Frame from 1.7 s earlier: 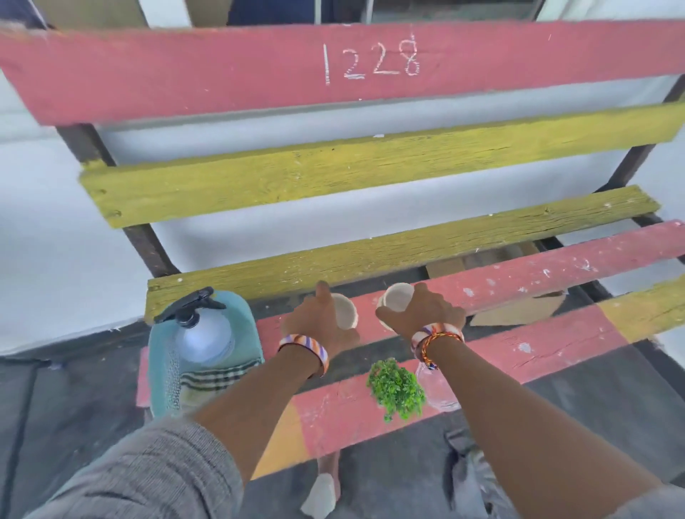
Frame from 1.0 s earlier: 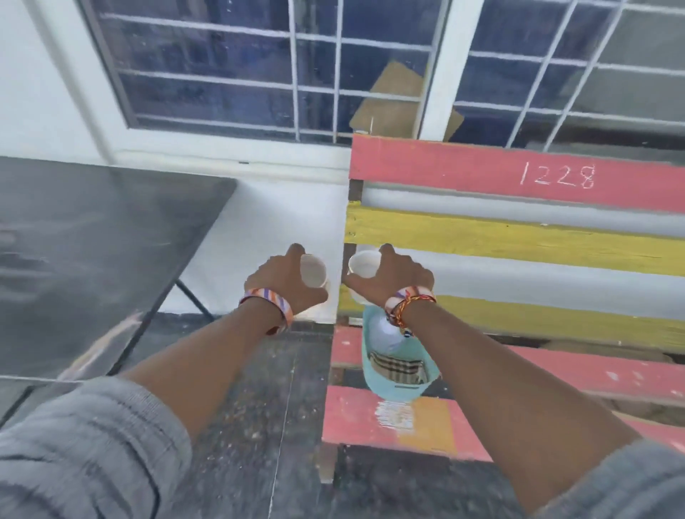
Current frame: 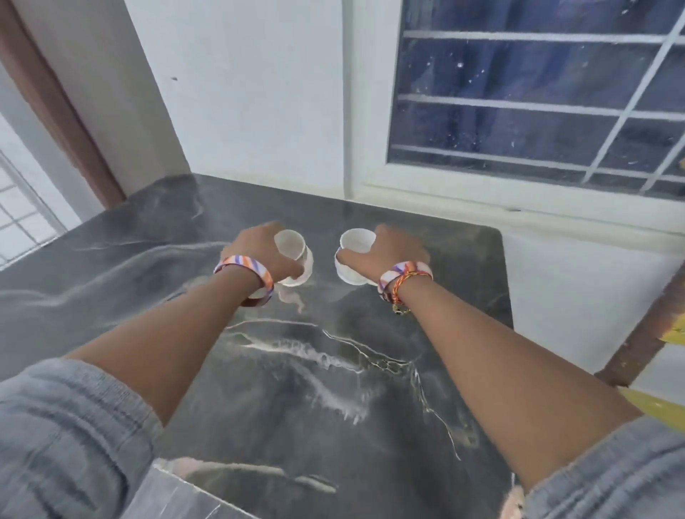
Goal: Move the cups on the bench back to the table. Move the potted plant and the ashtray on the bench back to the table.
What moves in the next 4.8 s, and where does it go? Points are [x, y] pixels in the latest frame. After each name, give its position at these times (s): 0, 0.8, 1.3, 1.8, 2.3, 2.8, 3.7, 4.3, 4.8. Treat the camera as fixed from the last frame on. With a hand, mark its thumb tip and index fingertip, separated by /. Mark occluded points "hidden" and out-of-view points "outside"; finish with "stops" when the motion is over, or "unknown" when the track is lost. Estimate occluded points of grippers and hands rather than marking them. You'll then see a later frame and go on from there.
white ceramic cup: [292, 257] [184, 177] [190, 171] stops
white ceramic cup: [356, 255] [224, 186] [217, 179] [217, 177] [222, 176] stops
left hand: [303, 266]/[291, 237] [191, 174]/[180, 168] [201, 166]/[180, 163] [200, 173]/[186, 161] [195, 173]/[185, 158] [196, 172]/[184, 151] [312, 187]/[331, 173] [637, 377]/outside outside
right hand: [339, 250]/[371, 242] [208, 178]/[233, 182] [202, 167]/[228, 167] [207, 193]/[240, 167] [214, 192]/[230, 166] [221, 192]/[231, 161] [335, 207]/[333, 203] outside/[682, 421] outside

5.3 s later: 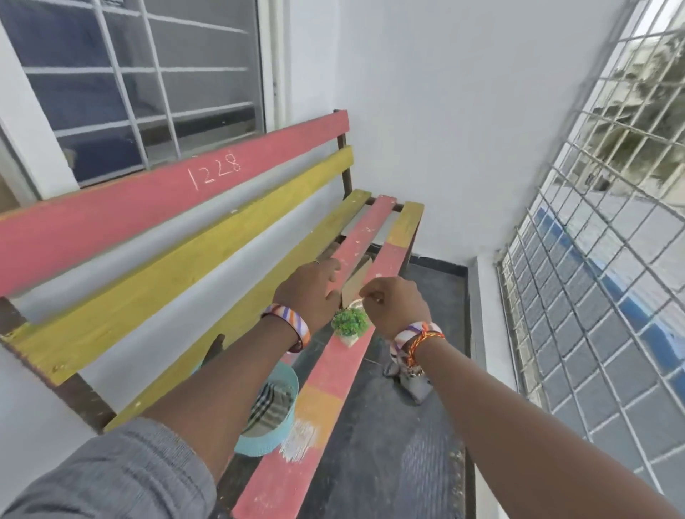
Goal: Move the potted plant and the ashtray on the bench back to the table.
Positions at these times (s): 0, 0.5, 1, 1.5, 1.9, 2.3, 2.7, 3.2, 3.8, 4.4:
small green plant in white pot: [350, 325] [350, 325] [350, 325] [351, 325] [349, 306] [332, 302] [225, 392] hidden hidden hidden
clear glass ashtray: [360, 309] [360, 309] [360, 309] [367, 318] [375, 319] [370, 324] [292, 385] outside outside outside
left hand: [331, 285]/[337, 266] [379, 285]/[359, 255] [369, 345]/[327, 329] [352, 329]/[338, 326] [363, 314]/[344, 315] [367, 313]/[310, 320] [276, 388]/[213, 434] outside unknown
right hand: [372, 298]/[356, 293] [411, 270]/[398, 271] [381, 317]/[382, 322] [377, 320]/[382, 329] [388, 322]/[387, 329] [386, 325]/[382, 332] [316, 373]/[323, 378] outside outside outside

